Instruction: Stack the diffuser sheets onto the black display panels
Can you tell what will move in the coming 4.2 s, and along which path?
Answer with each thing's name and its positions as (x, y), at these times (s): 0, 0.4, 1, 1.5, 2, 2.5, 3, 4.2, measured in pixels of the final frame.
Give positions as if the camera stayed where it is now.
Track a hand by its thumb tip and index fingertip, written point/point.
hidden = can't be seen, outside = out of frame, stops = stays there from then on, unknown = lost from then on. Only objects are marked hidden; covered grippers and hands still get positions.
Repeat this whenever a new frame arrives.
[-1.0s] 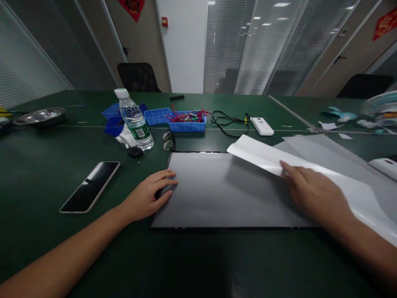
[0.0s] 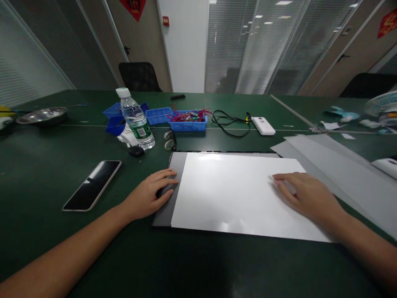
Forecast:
glossy white sheet: (248, 193) (235, 194) (230, 190) stops
left hand: (171, 191)/(179, 183) (171, 191)/(178, 180) (171, 190)/(178, 183) (171, 190)/(178, 183) (171, 191)/(177, 183) (171, 231)/(190, 198) (169, 238)/(192, 204) (170, 231)/(189, 205)
right hand: (278, 184)/(274, 179) (271, 194)/(263, 184) (276, 187)/(269, 174) (278, 182)/(276, 170) (276, 181)/(274, 169) (276, 181)/(273, 170) (276, 181)/(274, 170) (273, 231)/(251, 201)

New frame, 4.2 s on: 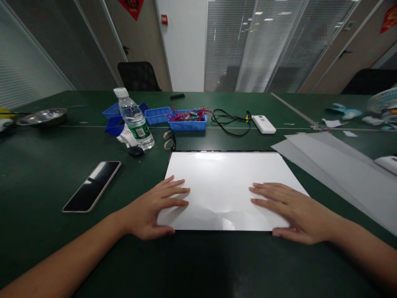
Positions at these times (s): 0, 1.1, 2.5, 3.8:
translucent diffuser sheet: (347, 172) (347, 172) (348, 172) (340, 175)
right hand: (274, 231)/(252, 201) (280, 233)/(258, 198) (304, 170)/(307, 160) (304, 168)/(304, 161)

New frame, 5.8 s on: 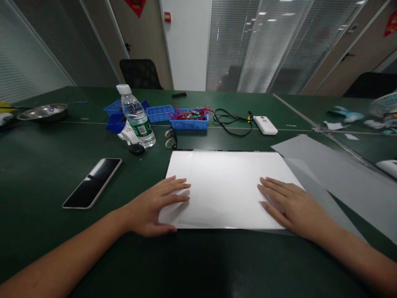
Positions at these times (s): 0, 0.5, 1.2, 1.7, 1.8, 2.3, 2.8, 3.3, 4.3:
translucent diffuser sheet: (257, 189) (241, 190) (241, 189) (239, 190) (238, 190) (236, 190) (233, 190) stops
right hand: (266, 203)/(258, 188) (278, 189)/(273, 182) (271, 193)/(265, 181) (277, 187)/(273, 178) (276, 187)/(272, 179) (274, 190)/(269, 179) (273, 191)/(267, 180) (277, 185)/(274, 173) (275, 187)/(273, 171)

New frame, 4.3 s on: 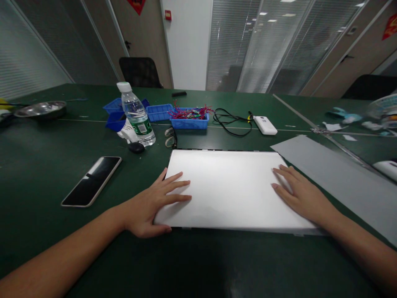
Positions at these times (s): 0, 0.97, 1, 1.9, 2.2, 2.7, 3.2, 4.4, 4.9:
translucent diffuser sheet: (342, 180) (342, 180) (342, 180) (342, 180) (342, 180) (342, 180) (343, 179) (336, 179) (315, 181)
right hand: (274, 186)/(273, 171) (272, 186)/(270, 172) (273, 185)/(270, 172) (285, 173)/(281, 167) (282, 176)/(279, 168) (286, 173)/(287, 164) (299, 169)/(304, 163) (300, 173)/(298, 160) (289, 182)/(282, 171)

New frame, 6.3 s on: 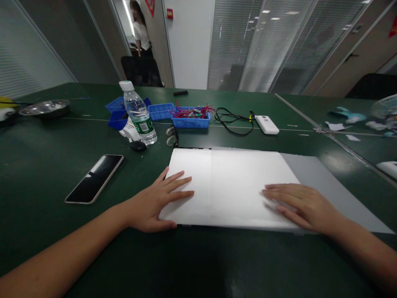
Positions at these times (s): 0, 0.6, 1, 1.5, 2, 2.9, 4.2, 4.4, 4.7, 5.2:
translucent diffuser sheet: (282, 189) (274, 189) (264, 188) (257, 190) (254, 190) (251, 192) (251, 191) (252, 191) (252, 192) (245, 193)
right hand: (280, 205)/(265, 197) (285, 185)/(278, 180) (277, 191)/(269, 185) (278, 191)/(269, 186) (285, 183)/(278, 179) (278, 187)/(272, 179) (280, 182)/(276, 175) (278, 184)/(276, 175) (275, 188)/(276, 178) (269, 197)/(264, 182)

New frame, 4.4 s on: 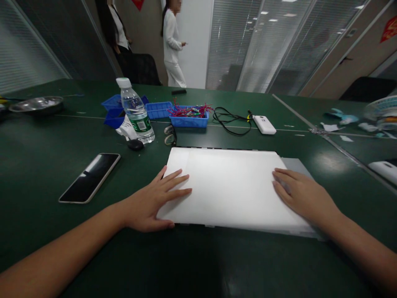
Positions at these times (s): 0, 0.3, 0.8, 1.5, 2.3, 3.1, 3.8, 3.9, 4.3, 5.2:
translucent diffuser sheet: (249, 190) (249, 191) (243, 192) (238, 190) (233, 186) stops
left hand: (171, 227)/(192, 191) (171, 227)/(192, 191) (169, 227)/(193, 193) (167, 228)/(192, 195) (168, 227)/(191, 196) (167, 226)/(191, 195) (174, 208)/(187, 181) (174, 208)/(187, 180) (175, 210)/(189, 183) (175, 208)/(189, 186)
right hand: (275, 184)/(273, 174) (272, 187)/(273, 177) (266, 196)/(261, 181) (273, 248)/(247, 202) (272, 232)/(251, 200) (276, 230)/(255, 193) (283, 175)/(285, 164) (281, 176)/(283, 165) (272, 182)/(273, 168) (302, 167)/(290, 164)

